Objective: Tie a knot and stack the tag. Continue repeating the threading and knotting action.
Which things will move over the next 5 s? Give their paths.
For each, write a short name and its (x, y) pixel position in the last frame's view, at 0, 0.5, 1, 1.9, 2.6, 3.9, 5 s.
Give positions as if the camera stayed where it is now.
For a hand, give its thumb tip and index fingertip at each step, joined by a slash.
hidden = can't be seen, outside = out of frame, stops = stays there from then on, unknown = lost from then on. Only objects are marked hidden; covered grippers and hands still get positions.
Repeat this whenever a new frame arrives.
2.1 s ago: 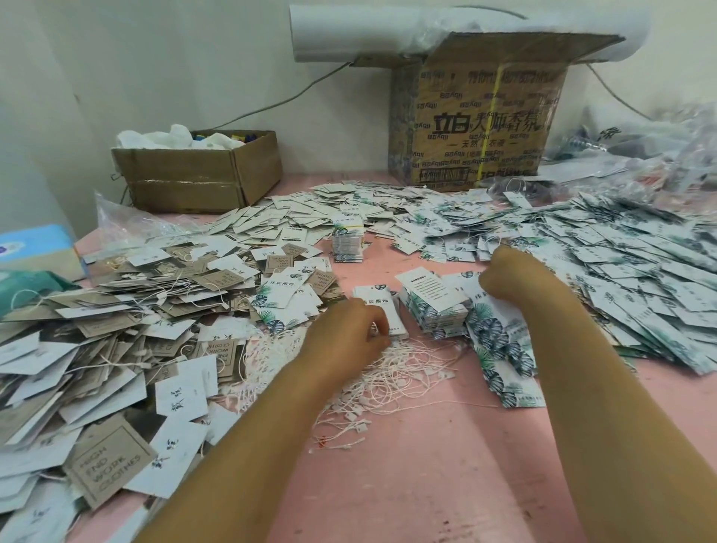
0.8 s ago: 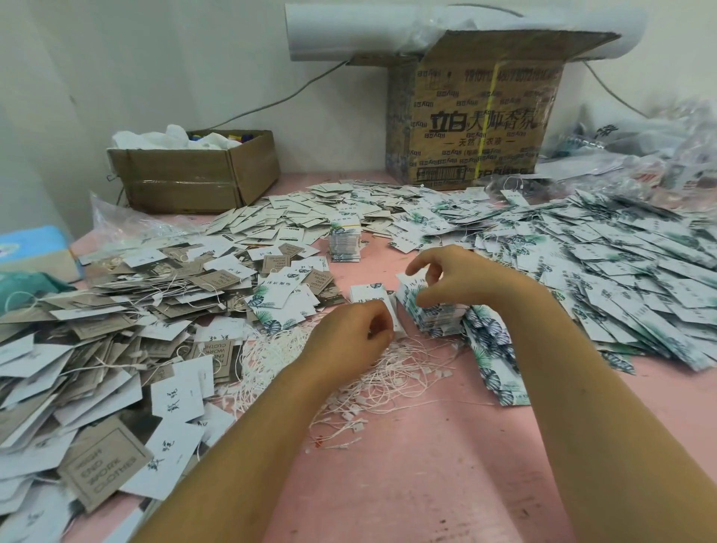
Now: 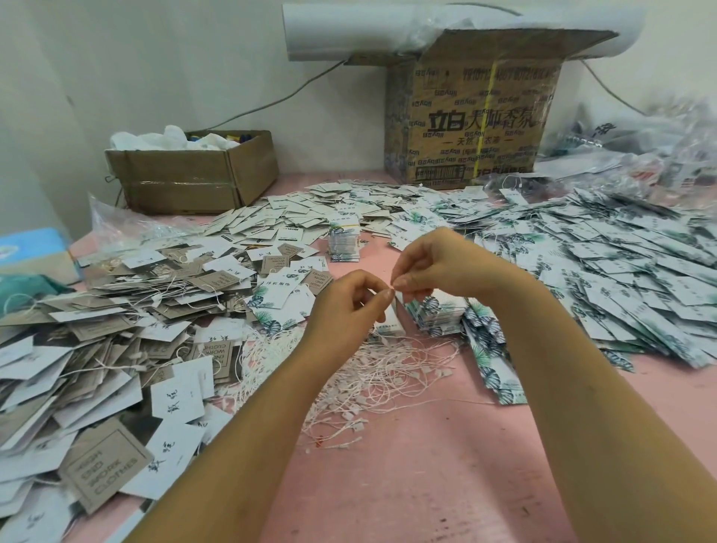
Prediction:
wide leaf-print tag: (428, 290) (428, 290) (428, 290) (428, 290) (426, 284) (442, 257) (443, 255)
white string: (395, 298) (417, 286) (395, 300) hidden hidden hidden hidden
left hand: (393, 289)/(391, 294) (379, 289)/(381, 300) (385, 283)/(396, 288) (368, 301)/(345, 331) (363, 325)/(356, 340) (373, 320)/(347, 336) (362, 307)/(340, 331)
right hand: (392, 288)/(393, 287) (467, 279)/(466, 285) (384, 278)/(390, 305) (431, 271)/(467, 271) (424, 294)/(461, 282) (443, 266)/(468, 269) (441, 260)/(472, 264)

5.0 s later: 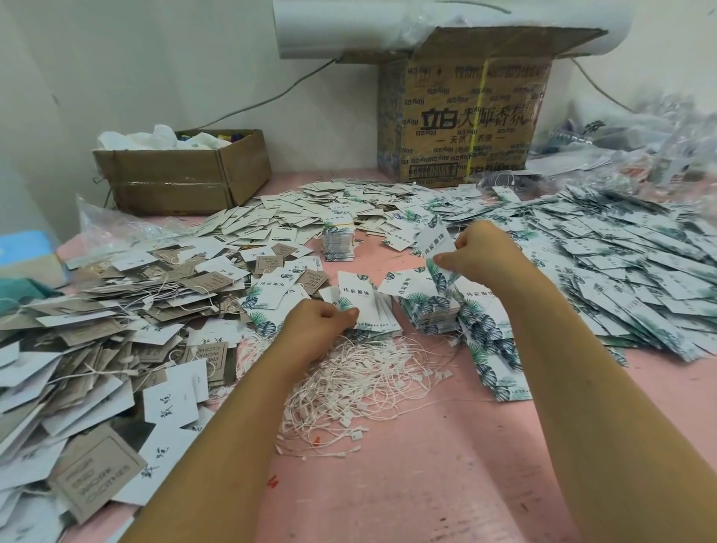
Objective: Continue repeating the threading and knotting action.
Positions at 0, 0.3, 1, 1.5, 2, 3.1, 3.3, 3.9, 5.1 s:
wide leaf-print tag: (438, 253) (402, 258) (382, 253) (364, 292) (364, 285) (376, 286) (365, 277) (358, 282) (350, 312)
narrow white printed tag: (357, 300) (356, 297) (356, 260) (357, 290) hidden hidden hidden hidden (339, 311)
white string: hidden hidden hidden hidden (375, 241) (373, 235) (369, 236) (357, 237) (360, 243)
left hand: (357, 306)/(336, 331) (347, 307)/(341, 327) (356, 288)/(357, 297) (340, 254)/(346, 269) (339, 244)/(344, 262) (362, 238)/(376, 235) (337, 229)/(370, 238) (340, 237)/(343, 244) (355, 241)/(347, 231)
right hand: (436, 258)/(467, 262) (397, 274)/(431, 277) (380, 258)/(404, 279) (371, 287)/(390, 303) (377, 238)/(379, 240) (377, 235)/(377, 244) (376, 234)/(373, 245) (355, 241)/(366, 253) (359, 235)/(363, 238)

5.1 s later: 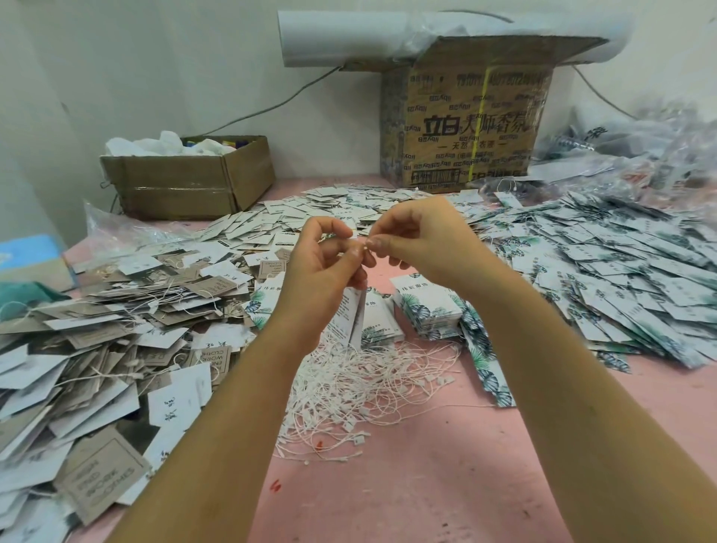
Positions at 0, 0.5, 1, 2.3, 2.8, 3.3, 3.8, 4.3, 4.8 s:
wide leaf-print tag: (353, 317) (351, 319) (348, 320) (349, 319) (347, 297) (356, 271) (332, 250) (447, 253) (474, 298)
narrow white printed tag: (342, 316) (340, 321) (336, 323) (336, 327) (341, 299) (359, 275) hidden hidden hidden
white string: (363, 249) (363, 246) (364, 246) (358, 241) (371, 233) hidden hidden hidden hidden
left hand: (358, 247)/(350, 237) (361, 248)/(352, 239) (365, 249)/(371, 248) (366, 241)/(370, 252) (339, 274)/(342, 276) (325, 250)/(326, 258) (314, 222)/(320, 244) (326, 319)/(327, 322) (336, 324)/(334, 329)
right hand: (362, 241)/(366, 244) (363, 241)/(366, 248) (363, 240)/(366, 246) (355, 235)/(361, 247) (381, 213)/(390, 219) (348, 245)/(336, 247) (347, 251)/(322, 230) (468, 249)/(457, 244) (478, 272)/(480, 274)

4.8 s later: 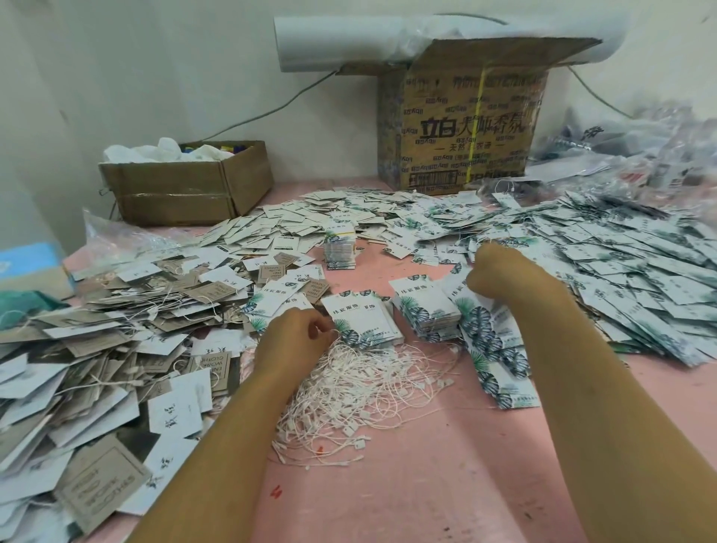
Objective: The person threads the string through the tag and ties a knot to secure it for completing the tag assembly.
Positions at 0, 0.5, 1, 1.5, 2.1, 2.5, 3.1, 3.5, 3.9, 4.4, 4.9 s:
wide leaf-print tag: (473, 300) (473, 306) (473, 312) (473, 318) hidden hidden hidden hidden hidden hidden hidden
wide leaf-print tag: (426, 300) (426, 300) (426, 300) (426, 300) hidden hidden hidden (405, 294) (400, 283) (371, 277) (360, 292)
narrow white printed tag: (360, 316) hidden hidden hidden hidden hidden (352, 312) (347, 309) (340, 290) (348, 277) hidden
white string: (335, 336) (365, 295) (365, 291) (395, 285) (374, 297) hidden hidden hidden hidden hidden (392, 245)
left hand: (335, 328)/(333, 332) (357, 302)/(359, 297) (362, 305)/(360, 287) (360, 301)/(368, 314) (369, 291)/(376, 304) (340, 299)/(344, 294) (349, 321)/(350, 324) (338, 319)/(330, 314) (332, 307)/(336, 305) (363, 299)/(358, 294) (343, 266)/(345, 250)
right hand: (477, 274)/(479, 276) (373, 278)/(373, 285) (367, 278)/(368, 284) (433, 265)/(437, 274) (373, 304)/(343, 278) (369, 326)/(369, 308) (368, 311)/(389, 305) (400, 298)/(425, 296) (424, 275)/(434, 278) (380, 257)/(396, 275) (369, 246)/(375, 254)

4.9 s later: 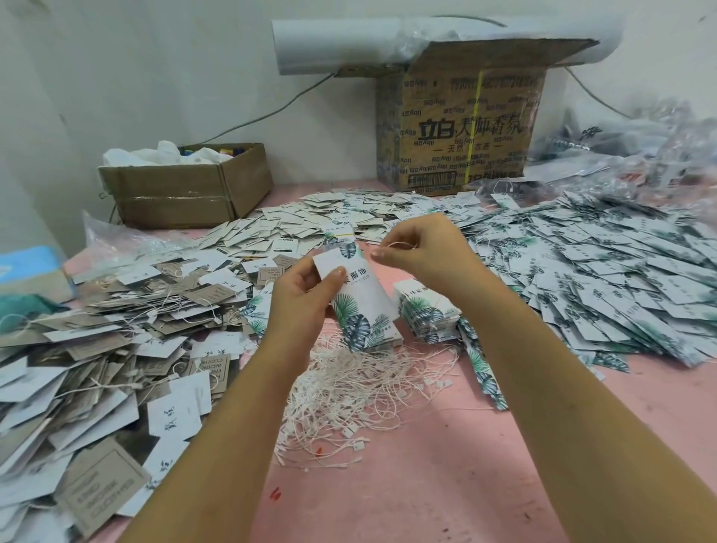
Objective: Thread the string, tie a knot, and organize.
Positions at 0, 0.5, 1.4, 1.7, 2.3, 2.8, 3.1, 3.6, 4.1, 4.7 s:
wide leaf-print tag: (358, 293) (364, 293) (376, 290) (372, 288) (359, 291) (321, 292) (344, 316) (365, 324) stops
narrow white printed tag: hidden hidden hidden hidden hidden hidden (331, 315) (352, 324) stops
white string: (390, 246) (359, 239) hidden hidden (341, 248) (370, 242) (368, 247) (357, 255) stops
left hand: (341, 268)/(343, 252) (351, 256)/(355, 250) (337, 240)/(361, 254) (349, 254)/(354, 254) (339, 260)/(352, 255) (294, 257)/(301, 252) (330, 258)/(333, 250) (363, 262)/(352, 248) (366, 264)/(347, 248) (362, 264)/(345, 248)
right hand: (367, 248)/(373, 256) (361, 241)/(358, 241) (360, 235)/(358, 238) (350, 240)/(347, 242) (344, 251)/(339, 250) (409, 238)/(408, 252) (397, 235)/(398, 232) (360, 253)/(357, 254) (357, 261)/(360, 254) (358, 256)/(359, 262)

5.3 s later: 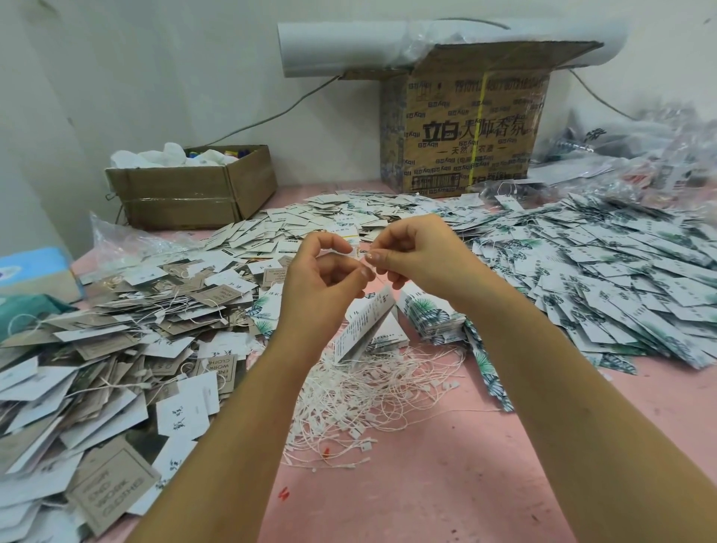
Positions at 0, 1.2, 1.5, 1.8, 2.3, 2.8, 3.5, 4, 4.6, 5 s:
wide leaf-print tag: (371, 325) (366, 331) (366, 314) (367, 311) (366, 286) (366, 272) (479, 284) (477, 301) (485, 317) hidden
white string: (363, 259) (368, 270) (376, 264) (377, 254) hidden hidden hidden hidden hidden hidden
white string: hidden hidden hidden hidden hidden hidden hidden hidden (345, 331) (358, 294)
left hand: (370, 267)/(352, 251) (362, 255)/(362, 265) (408, 316)/(384, 282) (359, 295)/(372, 266) (348, 263)/(326, 225) (340, 249)/(321, 230) (330, 326)/(330, 337) (332, 341)/(327, 343) (345, 299)/(352, 311) (361, 273)/(369, 287)
right hand: (363, 256)/(366, 263) (360, 260)/(362, 264) (371, 248)/(376, 248) (386, 234)/(390, 229) (376, 270)/(366, 270) (369, 270)/(367, 266) (490, 263)/(489, 269) (490, 281)/(490, 280) (467, 276)/(478, 280) (355, 294)/(354, 283)

